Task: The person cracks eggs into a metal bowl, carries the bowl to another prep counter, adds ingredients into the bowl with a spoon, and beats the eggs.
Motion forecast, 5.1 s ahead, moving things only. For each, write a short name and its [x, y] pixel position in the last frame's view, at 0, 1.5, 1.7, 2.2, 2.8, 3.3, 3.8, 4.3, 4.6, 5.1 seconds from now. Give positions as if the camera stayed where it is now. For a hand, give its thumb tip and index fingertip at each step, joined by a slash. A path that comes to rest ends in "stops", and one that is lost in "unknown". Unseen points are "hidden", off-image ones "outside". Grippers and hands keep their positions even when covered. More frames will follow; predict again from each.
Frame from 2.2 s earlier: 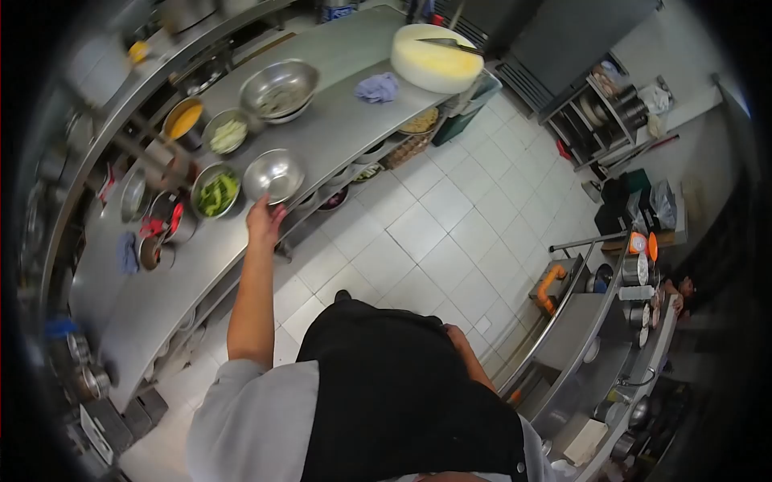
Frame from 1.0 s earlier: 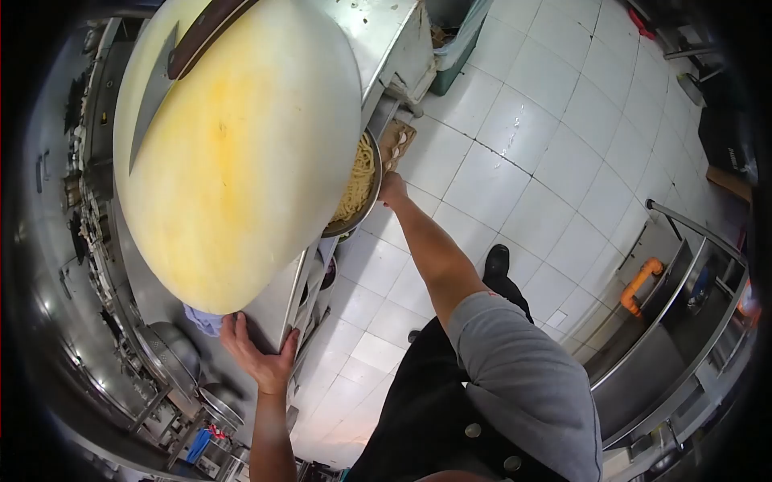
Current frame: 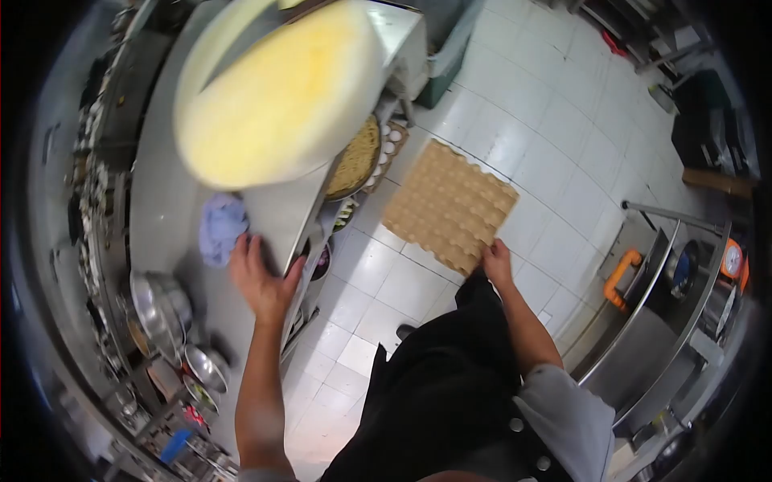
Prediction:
empty cardboard egg tray: [450, 206] [198, 261] stops
cardboard tray of eggs: [386, 152] [386, 152] [386, 152] [386, 152] [386, 152] [394, 138] [394, 137] hidden hidden hidden
white egg: hidden hidden hidden hidden [389, 181] [391, 198] [395, 221] [400, 253] [334, 317] [237, 395]
white egg: hidden hidden hidden hidden hidden hidden hidden [411, 267] [353, 313] [268, 377]
white egg: hidden hidden hidden hidden hidden hidden hidden [424, 280] [371, 347] [223, 421]
left hand: [297, 258]/[256, 234] [284, 303]/[235, 287] [284, 305]/[237, 288] [285, 303]/[237, 287] [284, 303]/[237, 287] [284, 304]/[237, 288] [285, 304]/[237, 287] [277, 305]/[232, 289] [285, 334]/[275, 319] [222, 403]/[227, 397]
right hand: [484, 243]/[482, 241] [370, 183]/[372, 173] [369, 183]/[371, 176] [372, 174]/[379, 163] [384, 161]/[382, 160] [385, 159]/[384, 153] [382, 159]/[386, 152] [403, 249]/[400, 247] [329, 336]/[329, 318] [226, 427]/[213, 411]

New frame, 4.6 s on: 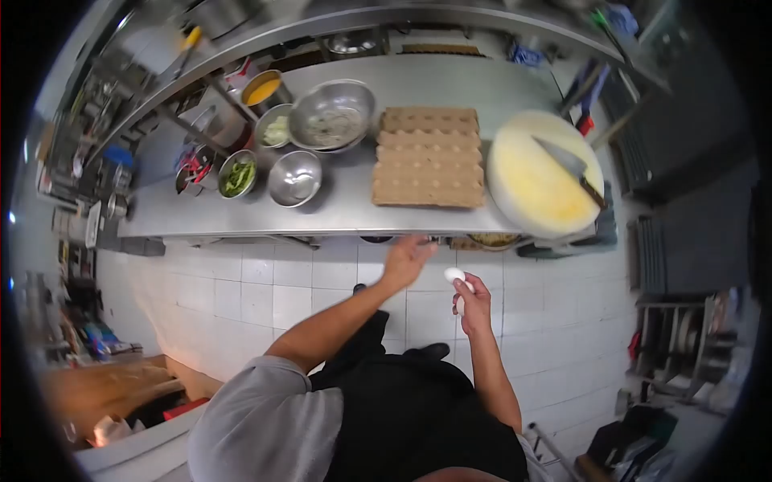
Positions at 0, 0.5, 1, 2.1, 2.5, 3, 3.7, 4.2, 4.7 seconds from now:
white egg: [455, 275] [327, 224] [291, 186] [301, 175] [293, 165] [315, 156] [339, 119] stops
white egg: [427, 287] [362, 249] [290, 205] hidden hidden hidden [294, 183] [296, 182] [302, 180]
white egg: [461, 305] [306, 221] [316, 205] [292, 160] [282, 157] [302, 159] [295, 141] [277, 151] [291, 169]
left hand: [434, 250]/[425, 237] [296, 210]/[311, 213] [257, 181]/[264, 169] [272, 171]/[272, 163] [259, 166]/[260, 152] [282, 154]/[276, 140] [279, 178]/[274, 168] stops
right hand: [456, 279]/[458, 273] [297, 226]/[301, 206] [315, 182]/[309, 191] [278, 168]/[280, 164] [275, 158]/[271, 149] [287, 150]/[293, 145] [287, 139]/[293, 133] [271, 145]/[276, 143] [279, 174]/[280, 167]

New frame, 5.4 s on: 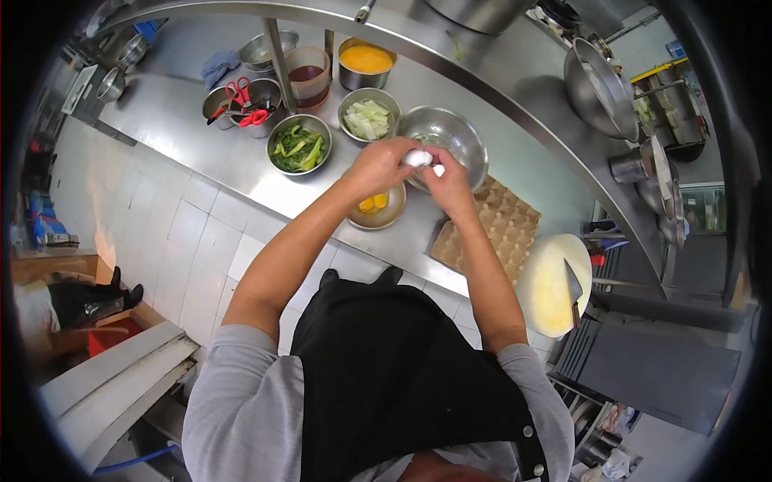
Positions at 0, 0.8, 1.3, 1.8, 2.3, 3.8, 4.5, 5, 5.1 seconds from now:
steel colander bowl: [444, 148] [444, 148] [444, 148] [444, 148] [444, 148] [442, 153] [528, 323] [605, 345] [611, 342]
white egg: [440, 157] [440, 157] [440, 157] [440, 157] [440, 157] [446, 150] [528, 336] hidden hidden
white egg: [417, 158] [422, 162] [422, 162] [422, 162] [422, 162] [424, 159] [518, 335] hidden hidden
white egg: [438, 170] [560, 175] [579, 142] [371, 193] [375, 197] [441, 159] [543, 333] hidden hidden
left hand: [409, 166]/[417, 144] [344, 206]/[339, 185] [336, 212]/[333, 190] [368, 197]/[370, 182] [368, 192]/[366, 188] [409, 154]/[399, 158] [510, 322]/[512, 316] [441, 371]/[439, 353] [416, 376]/[412, 360]
right hand: [423, 164]/[425, 148] [545, 175]/[571, 155] [564, 132]/[594, 126] [377, 190]/[380, 187] [376, 199]/[372, 187] [406, 330]/[407, 322] [535, 367]/[524, 354] [598, 368]/[613, 370] [603, 361]/[620, 362]

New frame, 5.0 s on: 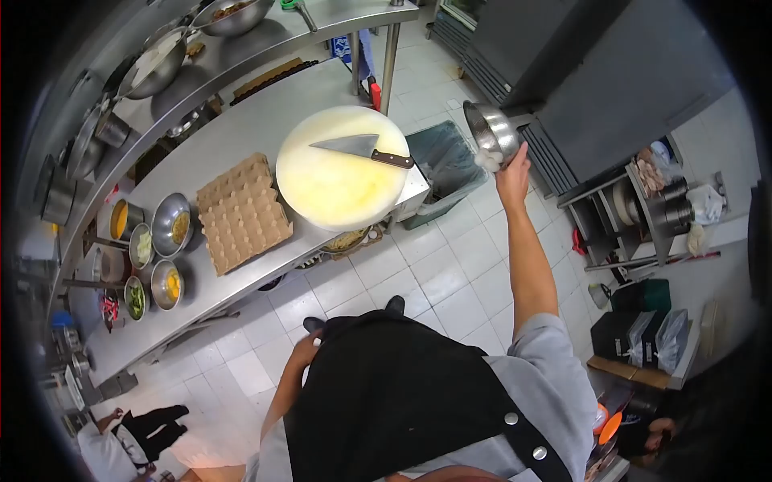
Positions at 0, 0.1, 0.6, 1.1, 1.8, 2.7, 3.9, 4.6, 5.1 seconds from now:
empty cardboard egg tray: [242, 212] [242, 212] [242, 212] [242, 212] [242, 212] [411, 329] [364, 237] [365, 240] hidden
steel colander bowl: [491, 133] [494, 122] [440, 148] [179, 218] [169, 218] stops
left hand: [329, 342]/[322, 327] [326, 362]/[319, 350] [316, 372]/[312, 366] [282, 402]/[283, 394] [229, 330]/[219, 315] [318, 333]/[307, 319] [293, 264]/[288, 234] [282, 275]/[290, 246] [289, 269]/[282, 237]
right hand: [508, 163]/[529, 141] [506, 150]/[526, 125] [440, 195]/[439, 183] [176, 231]/[185, 229] [270, 259]/[278, 258] [436, 346]/[435, 343] [356, 234]/[355, 235] [376, 236]/[381, 231] [376, 235]/[382, 237]

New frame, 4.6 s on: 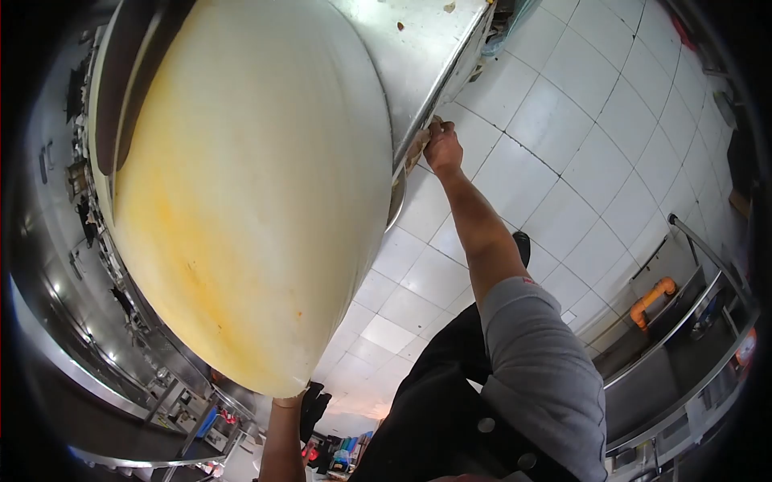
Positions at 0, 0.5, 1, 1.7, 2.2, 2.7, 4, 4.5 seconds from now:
white egg: hidden [432, 127] [476, 301] [250, 426] [226, 450] [222, 430] [207, 440] hidden
left hand: [313, 352]/[278, 343] [310, 352]/[256, 341] [290, 375]/[237, 364] [335, 432]/[326, 416] [233, 456]/[220, 447] [223, 428]/[221, 422] [212, 446]/[197, 438] outside
right hand: [429, 137]/[431, 122] [427, 135]/[439, 131] [477, 294]/[466, 285] [254, 427]/[237, 420] [213, 447]/[223, 442] [224, 437]/[217, 431] [213, 439]/[199, 433] unknown

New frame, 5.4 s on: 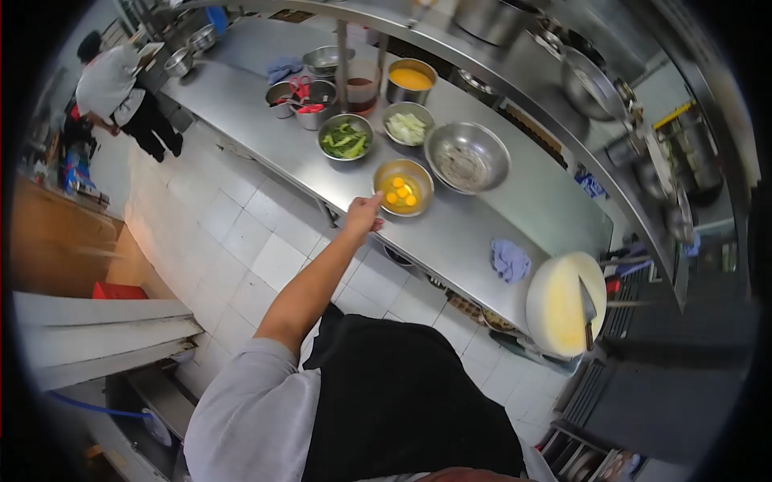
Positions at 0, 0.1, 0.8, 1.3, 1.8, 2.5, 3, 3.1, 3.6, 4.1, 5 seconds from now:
small steel bowl: [403, 188] [403, 188] [238, 201] [165, 224] [147, 219] [118, 148] [126, 129] [128, 129] [113, 135] [112, 146] [136, 115]
left hand: [382, 194]/[376, 201] [382, 194]/[375, 196] [223, 215]/[219, 218] [167, 242]/[164, 245] [150, 234]/[148, 238] [115, 164]/[112, 167] [121, 143]/[120, 144] [123, 143]/[123, 144] [109, 147]/[107, 149] [108, 157]/[106, 159] [130, 123]/[127, 123]
right hand: [447, 374]/[446, 377] [446, 368]/[445, 372] [355, 266]/[360, 272] [232, 172]/[242, 172] [185, 120]/[190, 112] [181, 125]/[191, 116] [159, 107]/[168, 104] [157, 112]/[165, 110] [154, 123]/[160, 121] [166, 166]/[170, 168] [175, 177]/[177, 186]

